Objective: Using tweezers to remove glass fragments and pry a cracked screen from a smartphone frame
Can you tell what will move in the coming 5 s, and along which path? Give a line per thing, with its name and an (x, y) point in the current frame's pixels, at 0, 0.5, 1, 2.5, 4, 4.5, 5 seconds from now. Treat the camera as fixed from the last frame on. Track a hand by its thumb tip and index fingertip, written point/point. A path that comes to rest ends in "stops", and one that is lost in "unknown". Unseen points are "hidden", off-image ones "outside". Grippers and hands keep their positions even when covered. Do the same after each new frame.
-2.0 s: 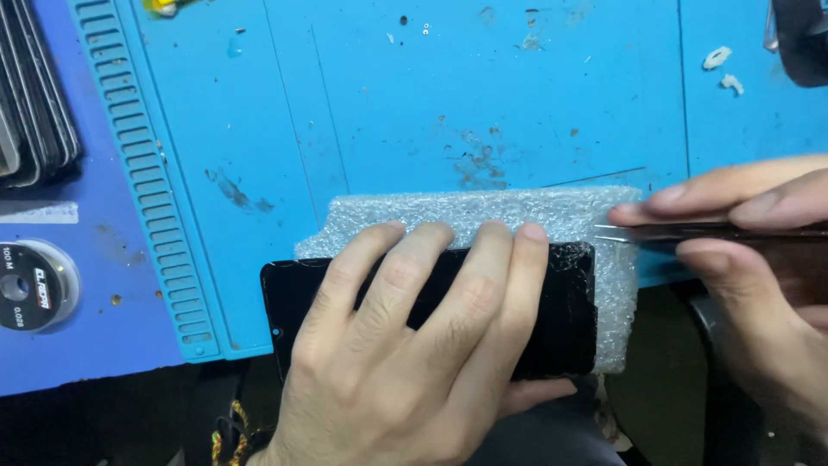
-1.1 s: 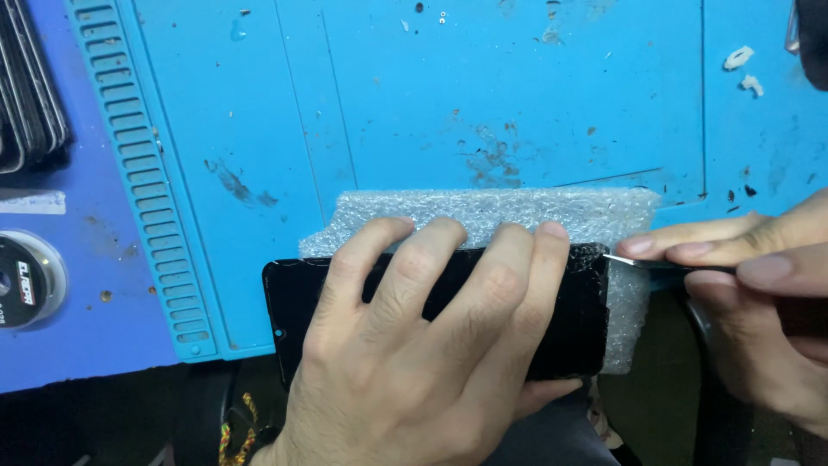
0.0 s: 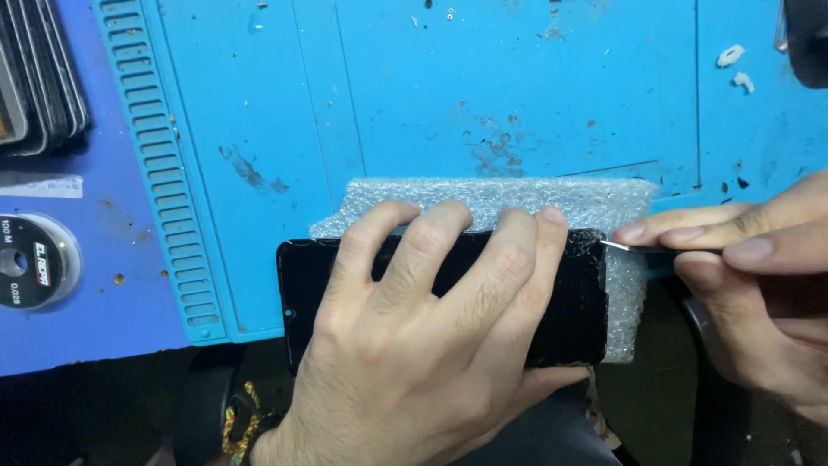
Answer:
black curved-tip tweezers: (718, 252) (718, 246) (714, 251) (705, 264) (717, 262) (697, 258) (710, 266)
left hand: (609, 351)/(551, 214) (611, 368)/(549, 213) (609, 363)/(553, 219) (609, 359)/(556, 215) (617, 353)/(561, 217) (629, 367)/(564, 215) (620, 351)/(557, 217)
right hand: (694, 243)/(661, 242) (687, 233)/(661, 239) (675, 235)/(648, 243) (670, 254)/(639, 250) (713, 276)/(667, 243) (652, 241)/(627, 251) (672, 242)/(648, 254)

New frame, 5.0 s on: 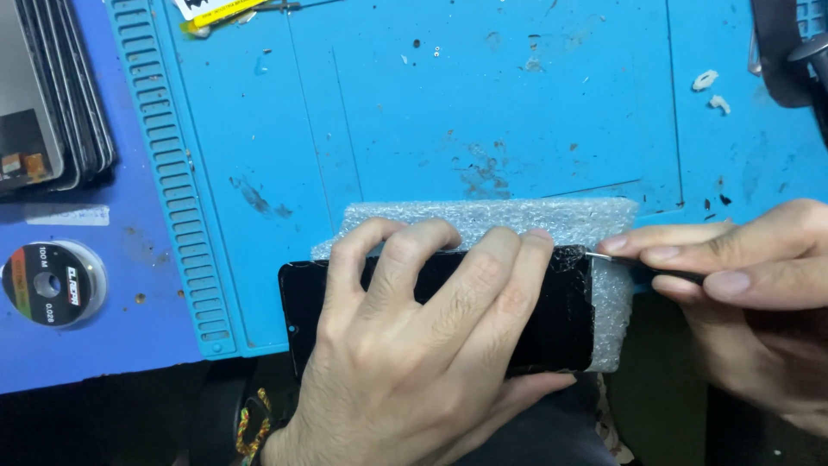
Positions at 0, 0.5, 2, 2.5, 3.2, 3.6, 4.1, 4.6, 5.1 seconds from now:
black curved-tip tweezers: (699, 278) (688, 277) (699, 272) (696, 271) (706, 269) (688, 279) (743, 275) (744, 308) (733, 329)
left hand: (594, 363)/(535, 237) (601, 360)/(533, 229) (577, 371)/(527, 235) (593, 372)/(526, 235) (590, 374)/(530, 234) (583, 373)/(527, 234) (602, 388)/(531, 235) (605, 397)/(533, 242) (598, 383)/(538, 233)
right hand: (661, 255)/(639, 267) (700, 299)/(639, 256) (664, 275)/(646, 258) (653, 263)/(649, 259) (665, 245)/(660, 266) (688, 301)/(664, 267) (699, 259)/(716, 251) (668, 278)/(714, 272) (667, 300)/(675, 254)

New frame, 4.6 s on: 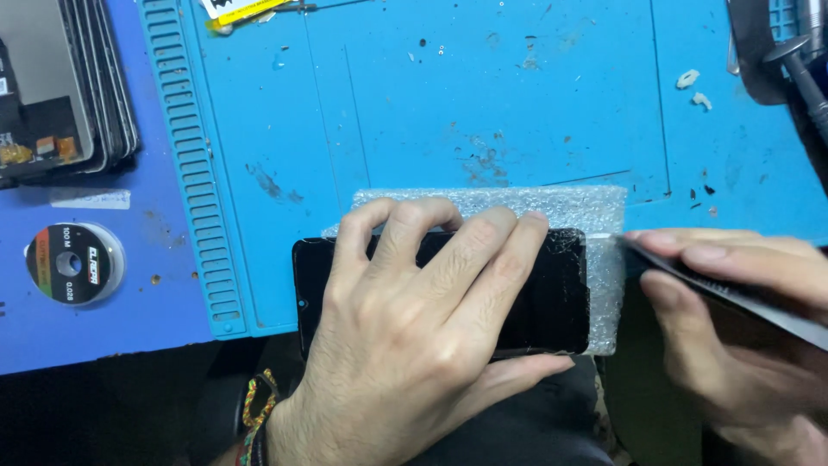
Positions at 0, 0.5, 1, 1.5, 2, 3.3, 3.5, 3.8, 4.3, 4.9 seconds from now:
black curved-tip tweezers: (724, 293) (717, 316) (705, 330) (691, 345) (703, 329) (714, 326) (712, 330) (702, 329) (711, 328) (710, 332)
left hand: (592, 363)/(527, 225) (585, 350)/(531, 217) (591, 341)/(532, 217) (591, 338)/(530, 219) (591, 334)/(532, 217) (593, 347)/(530, 218) stops
right hand: (655, 267)/(696, 260) (655, 290)/(662, 246) (641, 312)/(675, 288) (658, 328)/(631, 276) (663, 364)/(682, 295) (641, 282)/(678, 285) (641, 288)/(677, 281) (640, 279)/(667, 284) (648, 288)/(678, 277) (649, 291)/(665, 269)

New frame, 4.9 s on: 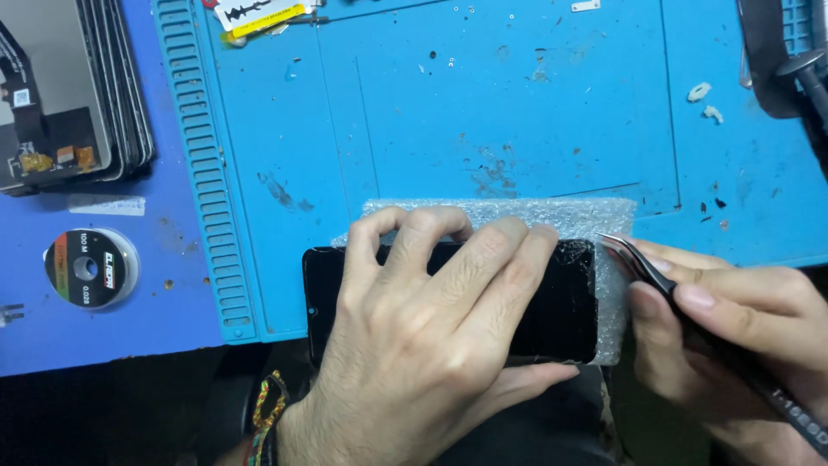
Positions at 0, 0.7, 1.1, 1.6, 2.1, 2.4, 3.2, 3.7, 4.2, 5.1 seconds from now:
black curved-tip tweezers: (722, 347) (728, 330) (729, 325) (747, 257) (729, 262) (728, 292) (735, 276) (725, 316) outside outside
left hand: (603, 366)/(539, 230) (601, 367)/(539, 230) (604, 368)/(539, 230) (599, 382)/(541, 235) (606, 384)/(537, 235) (603, 383)/(538, 232) (605, 392)/(543, 238) (610, 387)/(544, 237) (612, 378)/(546, 241) (522, 265)/(548, 259)
right hand: (660, 303)/(677, 283) (656, 287)/(689, 285) (663, 275)/(700, 281) (664, 243)/(689, 238) (655, 248)/(680, 250) (644, 260)/(677, 276) (669, 261)/(700, 252) (650, 273)/(669, 293) (797, 243)/(806, 243) (741, 294)/(702, 244)

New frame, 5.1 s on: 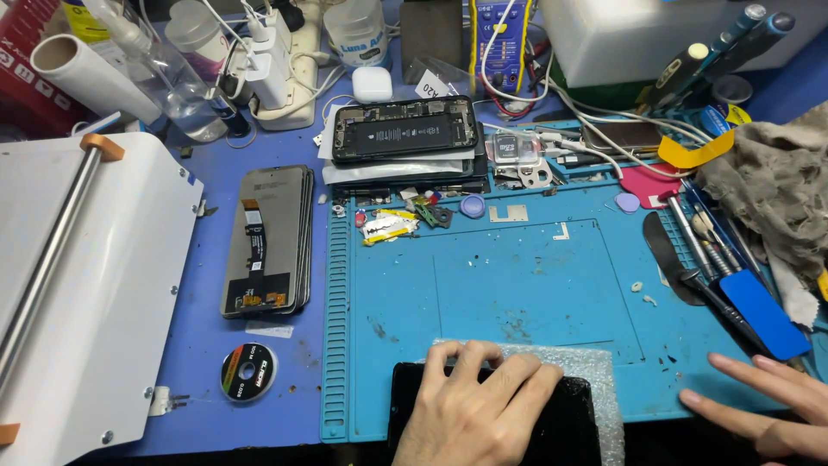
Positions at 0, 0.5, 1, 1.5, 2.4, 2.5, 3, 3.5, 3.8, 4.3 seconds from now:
black curved-tip tweezers: (756, 389) (746, 370) (692, 356) (672, 383) (664, 386) (669, 386) (670, 384) (674, 374) (665, 364) (673, 373)
left hand: (532, 372)/(548, 373) outside/(551, 365) outside/(550, 359) outside/(542, 361) outside/(542, 358) (597, 462)/(541, 357) (600, 459)/(544, 359) outside/(542, 359) outside/(544, 358) outside/(543, 359)
right hand: (739, 449)/(687, 397) (707, 366)/(723, 364) (641, 359)/(663, 353) (635, 376)/(650, 367) (627, 377)/(643, 381) (623, 375)/(640, 388) (632, 379)/(650, 380) (622, 362)/(619, 377) (613, 358)/(629, 364) (640, 372)/(656, 362)

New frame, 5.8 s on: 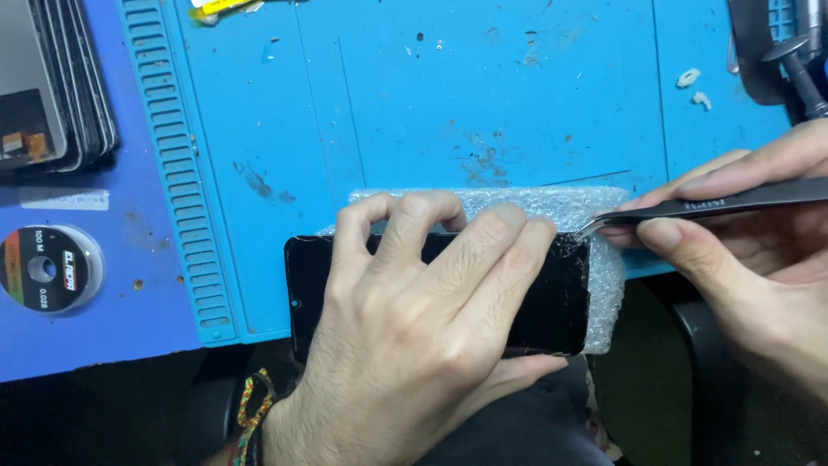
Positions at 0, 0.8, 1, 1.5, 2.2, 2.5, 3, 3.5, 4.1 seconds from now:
black curved-tip tweezers: (718, 203) (723, 230) (719, 230) (717, 246) (716, 255) (710, 259) (711, 258) (714, 242) hidden
right hand: (646, 213)/(697, 180) (637, 224)/(685, 203) (638, 222)/(653, 223) (653, 240)/(705, 219) (651, 241)/(697, 223) (637, 239)/(666, 237) (632, 239)/(679, 233) (658, 230)/(701, 218) outside/(779, 181)

